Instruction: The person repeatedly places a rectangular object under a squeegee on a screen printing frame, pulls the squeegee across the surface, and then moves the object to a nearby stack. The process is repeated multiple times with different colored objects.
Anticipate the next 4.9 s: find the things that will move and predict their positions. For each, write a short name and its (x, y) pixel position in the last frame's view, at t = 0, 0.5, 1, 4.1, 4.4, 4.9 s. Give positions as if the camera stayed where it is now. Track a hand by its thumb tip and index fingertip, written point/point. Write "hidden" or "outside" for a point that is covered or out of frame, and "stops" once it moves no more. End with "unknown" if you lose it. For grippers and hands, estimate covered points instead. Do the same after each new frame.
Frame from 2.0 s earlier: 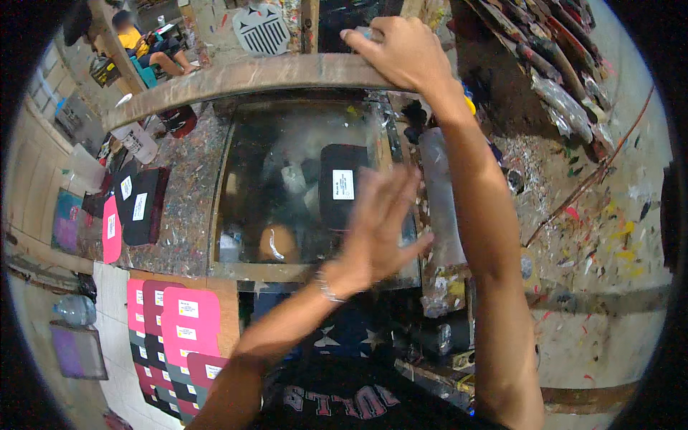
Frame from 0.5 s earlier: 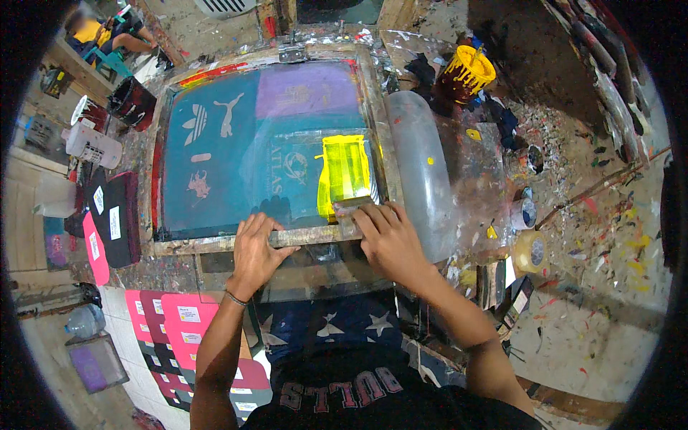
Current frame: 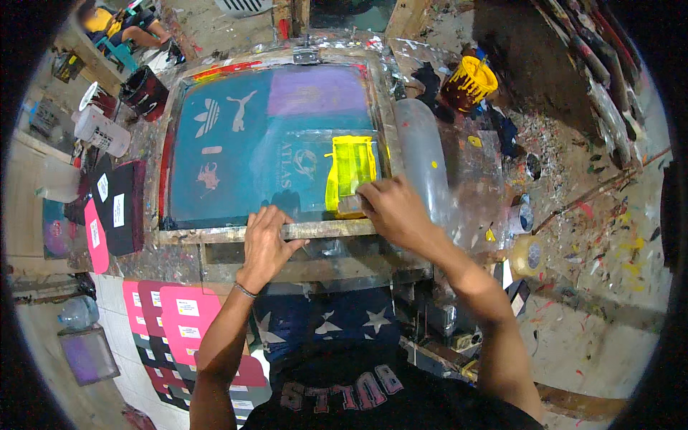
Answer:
wooden screen printing frame with teal mesh: (274, 147) (275, 147) (274, 149) (298, 33) (234, 57) (288, 30)
small wooden squeegee: (355, 203) (355, 200) (352, 167) hidden hidden hidden
black fabric piece with white label: hidden hidden hidden (229, 333) (236, 347) (236, 347)
left hand: (303, 244)/(289, 225) (301, 245)/(287, 227) (300, 244)/(285, 227) (251, 337)/(257, 332) (267, 296)/(265, 286) (315, 204)/(319, 175)
right hand: (368, 209)/(364, 194) (369, 203)/(366, 190) (363, 172)/(360, 163) outside outside outside

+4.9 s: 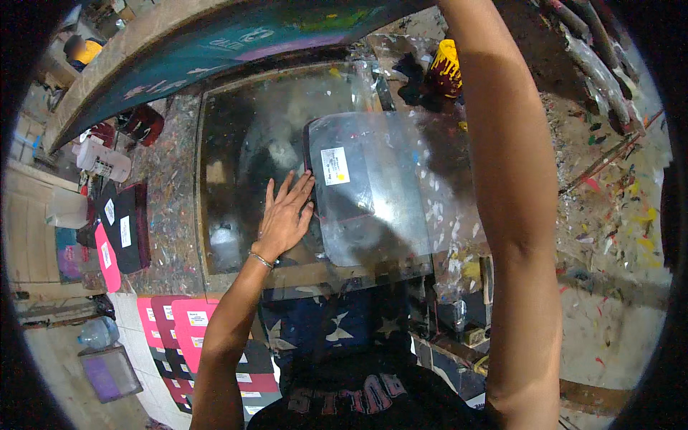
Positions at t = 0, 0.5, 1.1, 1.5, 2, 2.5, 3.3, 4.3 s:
wooden screen printing frame with teal mesh: (242, 45) (229, 47) (233, 51) (231, 51) (217, 58) (270, 152) (265, 153) (233, 141)
small wooden squeegee: hidden hidden hidden hidden hidden (347, 203) (342, 159) (344, 136)
left hand: (309, 207)/(310, 178) (324, 217)/(310, 179) (320, 214)/(309, 176) (321, 213)/(309, 178) (374, 189)/(301, 101) (296, 248)/(279, 229) (300, 247)/(279, 228) (296, 223)/(241, 208)
right hand: outside outside outside outside outside (352, 240)/(352, 209) (356, 161)/(346, 152) (320, 152)/(362, 130)

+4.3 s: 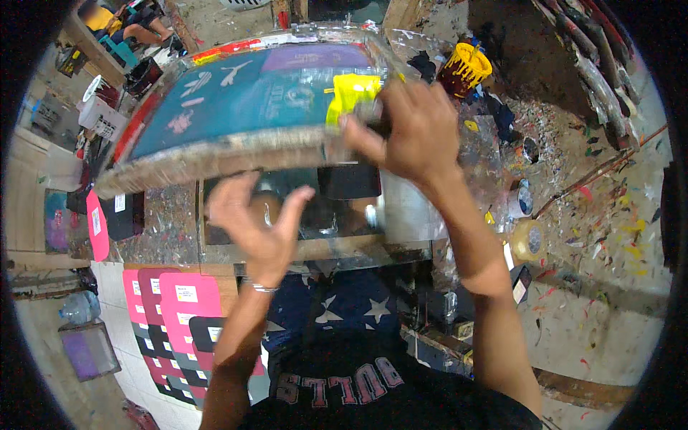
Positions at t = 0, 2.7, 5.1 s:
wooden screen printing frame with teal mesh: (258, 102) (299, 13) (257, 12)
clear plastic alignment sheet: (414, 210) (414, 210) (403, 164)
left hand: (308, 193)/(254, 172) (261, 287)/(265, 284) (354, 194)/(354, 169)
right hand: (343, 122)/(385, 107) outside outside

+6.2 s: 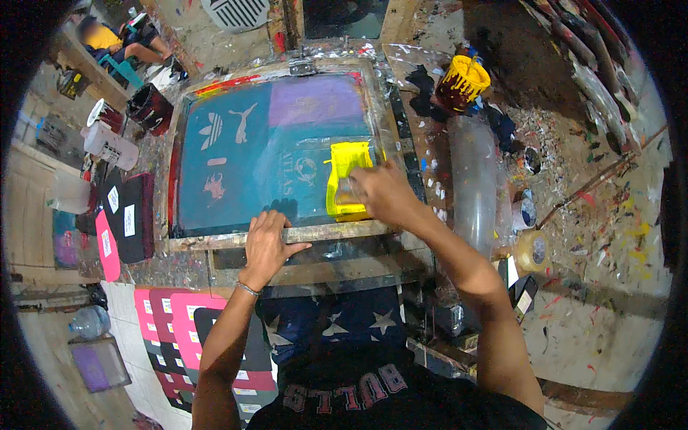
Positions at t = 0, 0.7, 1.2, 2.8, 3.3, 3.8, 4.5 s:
wooden screen printing frame with teal mesh: (279, 153) (277, 156) (265, 133) hidden hidden (282, 20) (260, 47)
small wooden squeegee: (354, 191) (353, 183) (371, 129) hidden hidden hidden hidden
maroon fabric piece with white label: (348, 178) (348, 178) (348, 178) (273, 284) (181, 390) (181, 395) (183, 399)
maroon fabric piece with white label: hidden hidden hidden (330, 194) (330, 194) (330, 194) (351, 171)
left hand: (306, 246)/(286, 229) (305, 248)/(285, 230) (293, 199)/(254, 167) (259, 242)/(247, 226) (205, 403)/(207, 402) (199, 401)/(206, 396) (321, 217)/(321, 190)
right hand: (362, 198)/(359, 184) (365, 187)/(361, 178) (347, 145)/(394, 126) unknown

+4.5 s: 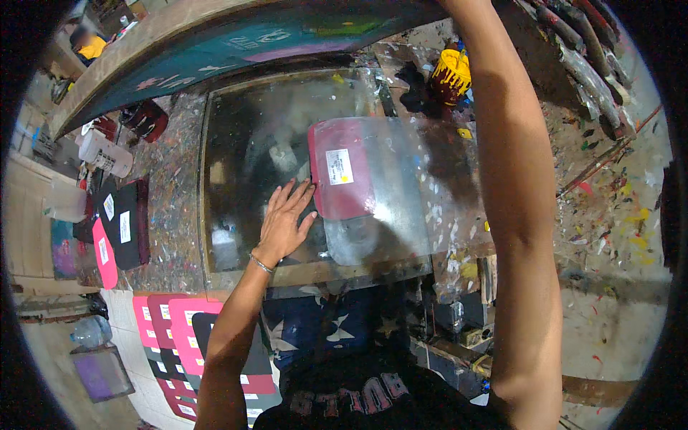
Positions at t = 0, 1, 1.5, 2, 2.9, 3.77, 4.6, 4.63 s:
wooden screen printing frame with teal mesh: (242, 48) (239, 48) (245, 48) (258, 151) (264, 157) (264, 157) (238, 61) (241, 61)
clear plastic alignment sheet: (382, 190) (382, 190) (407, 169) (384, 185) stops
left hand: (313, 216)/(312, 189) (321, 220)/(311, 187) (401, 215)/(398, 196) (289, 237)/(279, 212) (299, 249)/(285, 229) (298, 246)/(285, 228) (398, 229)/(398, 212) (384, 226)/(379, 209)
right hand: outside outside outside (345, 222)/(354, 191) (359, 201)/(352, 188) (357, 205)/(353, 194) outside/(384, 5) outside/(384, 3)

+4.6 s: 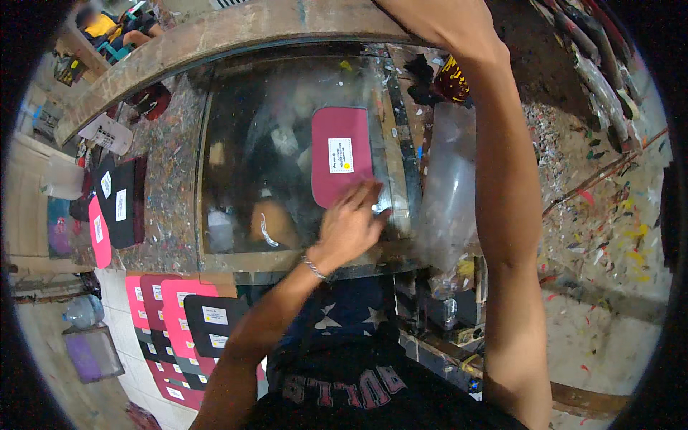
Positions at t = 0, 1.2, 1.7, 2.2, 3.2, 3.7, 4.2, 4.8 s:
wooden screen printing frame with teal mesh: (253, 32) (210, 46) (243, 27) (265, 17) (252, 18) (248, 20) (244, 23) (256, 13)
maroon fabric piece with white label: (341, 156) (297, 254) (162, 370) (167, 368) stops
grey fabric piece with white label: hidden (330, 162) (330, 162) (330, 162) (340, 152) stops
left hand: (385, 214)/(382, 196) (272, 226)/(266, 224) (181, 376)/(181, 375) (178, 355)/(183, 352) (317, 199)/(311, 165) (321, 202)/(312, 166) (322, 200)/(312, 165) (319, 195)/(312, 164)

